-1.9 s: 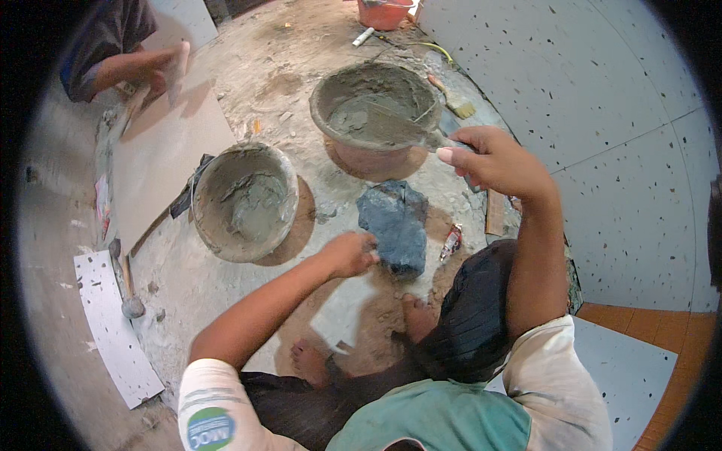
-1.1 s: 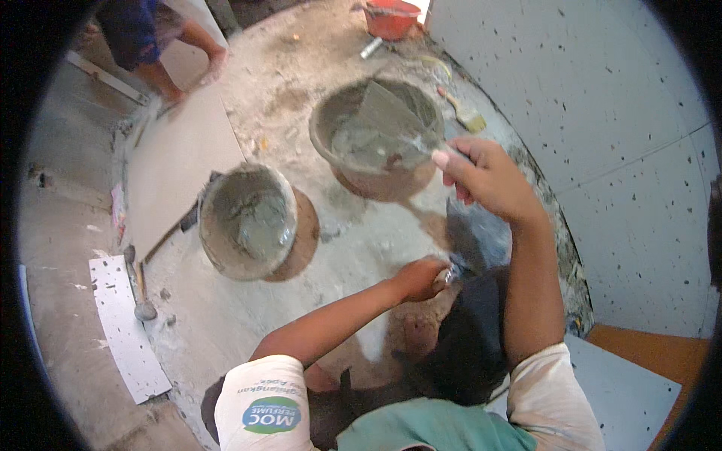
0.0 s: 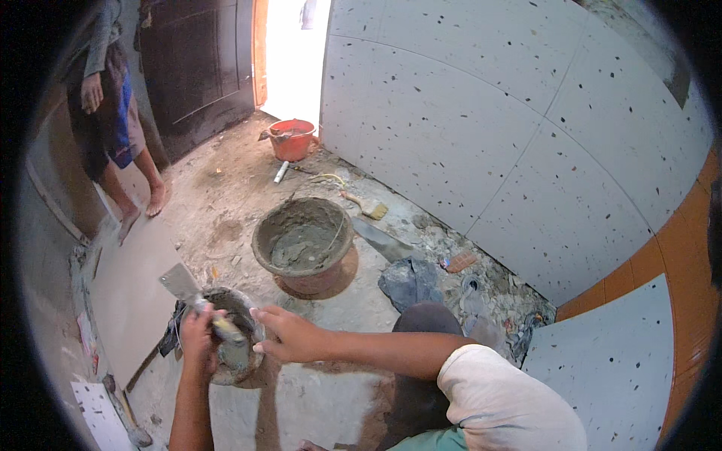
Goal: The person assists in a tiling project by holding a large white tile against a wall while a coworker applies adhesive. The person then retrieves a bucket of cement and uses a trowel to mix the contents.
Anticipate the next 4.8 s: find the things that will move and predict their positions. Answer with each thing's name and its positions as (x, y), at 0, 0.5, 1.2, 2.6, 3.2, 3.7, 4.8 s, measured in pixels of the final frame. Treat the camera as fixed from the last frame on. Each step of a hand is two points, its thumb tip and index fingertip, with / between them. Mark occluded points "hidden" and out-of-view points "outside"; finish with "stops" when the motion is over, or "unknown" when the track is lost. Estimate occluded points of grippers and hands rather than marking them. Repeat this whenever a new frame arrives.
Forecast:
metal trowel: (196, 301) (158, 341) (184, 314) (276, 307) (301, 321) (301, 351) (284, 249)
smaller gray cement bucket: (229, 336) (223, 336) (225, 335) (245, 327) (254, 328) (256, 326) (247, 334)
left hand: (207, 305)/(213, 309) (169, 339)/(171, 343) (196, 324)/(203, 329) (190, 314)/(200, 328) (205, 305)/(212, 318) (210, 297)/(218, 310) (190, 328)/(202, 337)
right hand: (262, 348)/(257, 311) (273, 332)/(269, 310) (333, 220)/(338, 218) (295, 310)/(299, 298) (314, 325)/(306, 314) (310, 351)/(313, 349) (294, 264)/(300, 268)

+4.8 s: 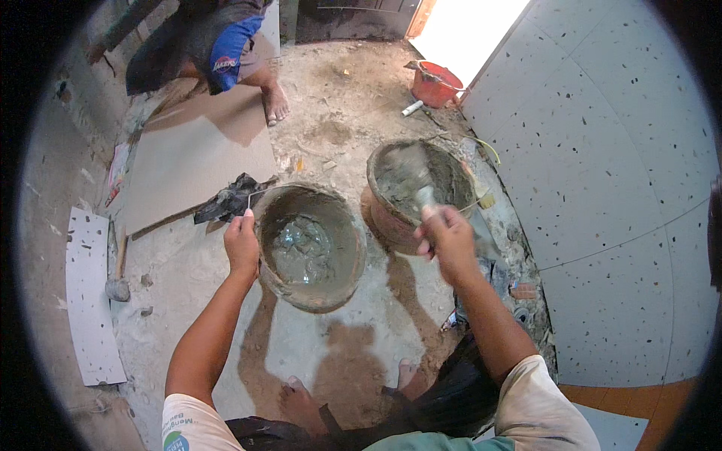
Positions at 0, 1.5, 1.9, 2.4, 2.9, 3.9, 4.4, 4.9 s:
metal trowel: (422, 189) (491, 162) (487, 195) (483, 211) (468, 189) (374, 250) (352, 242) (350, 254)
smaller gray cement bucket: (308, 247) (283, 248) (289, 246) (299, 239) (325, 252) (340, 261) (334, 266) (336, 276)
left hand: (250, 210)/(257, 227) (220, 233)/(230, 237) (225, 228)/(234, 232) (232, 221)/(239, 228) (282, 204)/(285, 214) (316, 210)/(314, 219) (303, 221)/(301, 235) (315, 240)/(312, 250)
right hand: (428, 211)/(425, 217) (492, 182)/(490, 179) (490, 215)/(499, 202) (484, 227)/(491, 214) (475, 215)/(481, 196) (397, 262)/(404, 254) (358, 256)/(370, 250) (352, 262)/(363, 263)

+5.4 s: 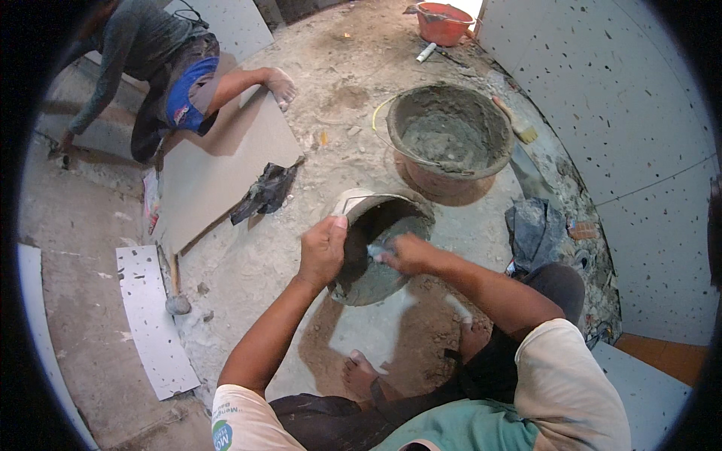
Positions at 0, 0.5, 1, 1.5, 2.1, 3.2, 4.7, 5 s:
metal trowel: (372, 250) (370, 249) (453, 157) (479, 138) (499, 116) (399, 210) (381, 219) (455, 151)
smaller gray cement bucket: (378, 246) (379, 241) (368, 223) (368, 222) (366, 221) (371, 233) (361, 224) (357, 221)
left hand: (341, 219)/(344, 227) (337, 207)/(341, 215) (308, 187)/(318, 196) (305, 188)/(314, 198) (304, 186)/(311, 195) (334, 188)/(337, 204) (307, 188)/(318, 200) (298, 184)/(310, 199)
right hand: (381, 255)/(389, 251) (389, 247)/(393, 260) (480, 169)/(471, 176) (492, 155)/(499, 147) (510, 136)/(518, 121) (412, 224)/(424, 217) (411, 229)/(402, 234) (488, 174)/(478, 175)

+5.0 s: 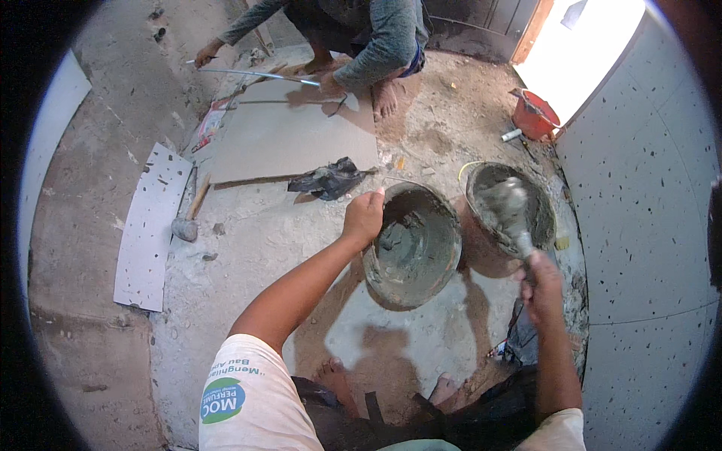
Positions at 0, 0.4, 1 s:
metal trowel: (518, 228) (533, 237) (562, 239)
right hand: (535, 256)/(524, 255) (547, 257)/(552, 247) (554, 260)/(562, 252)

